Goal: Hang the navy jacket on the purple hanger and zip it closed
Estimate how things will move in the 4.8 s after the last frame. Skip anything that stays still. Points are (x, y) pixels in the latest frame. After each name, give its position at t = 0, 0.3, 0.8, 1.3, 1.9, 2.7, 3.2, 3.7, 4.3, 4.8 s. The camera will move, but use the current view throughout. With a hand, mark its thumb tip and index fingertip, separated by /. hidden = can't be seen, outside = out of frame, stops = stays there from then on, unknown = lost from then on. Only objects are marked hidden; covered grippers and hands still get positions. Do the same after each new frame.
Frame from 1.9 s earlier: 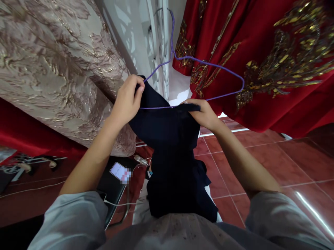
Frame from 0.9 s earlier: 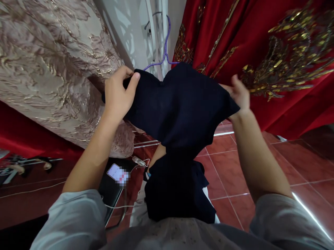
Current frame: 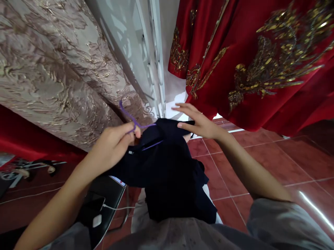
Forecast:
navy jacket: (167, 163) (166, 140) (172, 136) (170, 129) (170, 130) (166, 133) (168, 135) (172, 139) (172, 171) (169, 163)
purple wire hanger: (137, 127) (135, 79) (153, 66) (149, 68) stops
left hand: (133, 135)/(137, 140) (121, 99)/(116, 87) (156, 128)/(157, 119) (164, 135)/(160, 136) (165, 139)/(165, 136) (157, 99)/(156, 94) (139, 92)/(141, 92) (135, 124)/(136, 125) (162, 129)/(169, 125) (143, 135)/(144, 132)
right hand: (179, 127)/(174, 115) (187, 81)/(190, 89) (227, 81)/(224, 85) (169, 132)/(167, 140) (166, 138)/(167, 145) (161, 90)/(163, 104) (159, 105)/(162, 114) (172, 126)/(170, 133) (168, 130)/(167, 133) (169, 103)/(172, 108)

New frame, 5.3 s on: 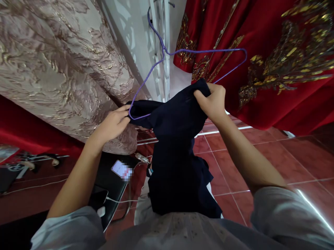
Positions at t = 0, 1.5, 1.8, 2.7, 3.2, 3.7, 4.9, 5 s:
navy jacket: (176, 149) (182, 129) (185, 118) (166, 158) (176, 126) (170, 136) (174, 127) (175, 127)
purple wire hanger: (164, 53) (160, 53) (142, 50) (158, 92) (170, 37) (173, 55) stops
left hand: (131, 118)/(135, 122) (141, 70)/(135, 79) (141, 70)/(135, 73) (156, 110)/(156, 97) (140, 109)/(133, 99) unknown
right hand: (197, 93)/(206, 98) (250, 52)/(217, 76) (258, 19)/(215, 44) (177, 116)/(183, 91) (196, 86)/(206, 49) (168, 118)/(174, 113) (181, 65)/(176, 86) (178, 70)/(173, 90)

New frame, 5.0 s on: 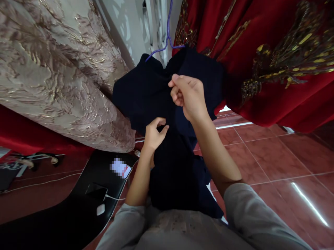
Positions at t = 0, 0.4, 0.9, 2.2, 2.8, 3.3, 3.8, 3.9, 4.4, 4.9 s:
navy jacket: (172, 125) (171, 128) (174, 133) (171, 149) (174, 144) (180, 129) (178, 125) (180, 124) (182, 123) (174, 147)
purple wire hanger: (169, 44) (169, 44) (169, 44) (169, 44) (165, 40) (167, 41) (164, 42) (166, 39) outside (122, 71)
left hand: (166, 124)/(165, 121) (160, 74)/(158, 74) unknown
right hand: (174, 61)/(170, 84) (172, 87)/(173, 98) (178, 116)/(177, 123) (181, 94)/(185, 99) (203, 98)/(202, 79) unknown

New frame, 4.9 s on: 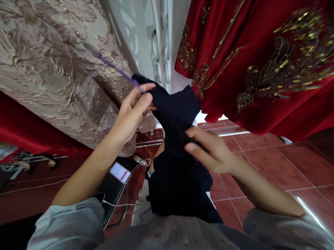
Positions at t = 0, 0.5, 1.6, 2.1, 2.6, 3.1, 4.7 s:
navy jacket: (176, 149) (158, 162) (175, 124) (178, 131) (173, 131) (176, 130) (176, 136)
purple wire hanger: (137, 85) (112, 123) (154, 30) (160, 61) stops
left hand: (153, 98)/(155, 92) (128, 126)/(131, 121) (143, 97)/(136, 77) (166, 127)/(167, 122) (160, 134)/(150, 127) (168, 135)/(168, 137) (136, 123)/(133, 126)
right hand: (187, 144)/(188, 144) (166, 162)/(163, 156) (235, 49)/(226, 55) (203, 119)/(202, 125) (173, 131)/(173, 140) (172, 94)/(168, 107) (176, 126)/(175, 132)

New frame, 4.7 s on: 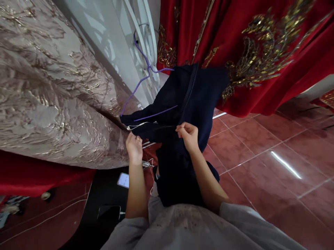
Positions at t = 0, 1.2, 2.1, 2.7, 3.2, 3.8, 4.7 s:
navy jacket: (177, 135) (184, 166) (173, 150) (179, 135) (178, 131) (174, 148) (171, 139)
purple wire hanger: (150, 70) (150, 70) (153, 73) (148, 71) (149, 71) (118, 102) (170, 64)
left hand: (135, 133)/(133, 137) (165, 147)/(159, 145) (124, 121)/(127, 119) (121, 99)/(117, 98) (125, 96)/(126, 101) (125, 99)/(125, 104) unknown
right hand: (176, 127)/(177, 133) (182, 125)/(183, 128) (179, 105)/(185, 109) (212, 80)/(211, 85) (217, 74)/(192, 82) (200, 86)/(179, 102) (187, 109)/(198, 75)

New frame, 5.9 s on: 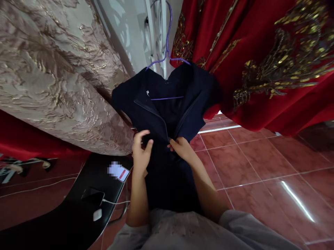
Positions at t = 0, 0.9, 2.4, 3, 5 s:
navy jacket: (167, 135) (168, 133) (173, 131) (174, 164) (181, 128)
left hand: (152, 140)/(148, 132) (166, 141)/(167, 144) unknown
right hand: (168, 138)/(171, 149) (168, 139)/(168, 143) (174, 124)/(177, 131) (174, 131)/(179, 135) unknown

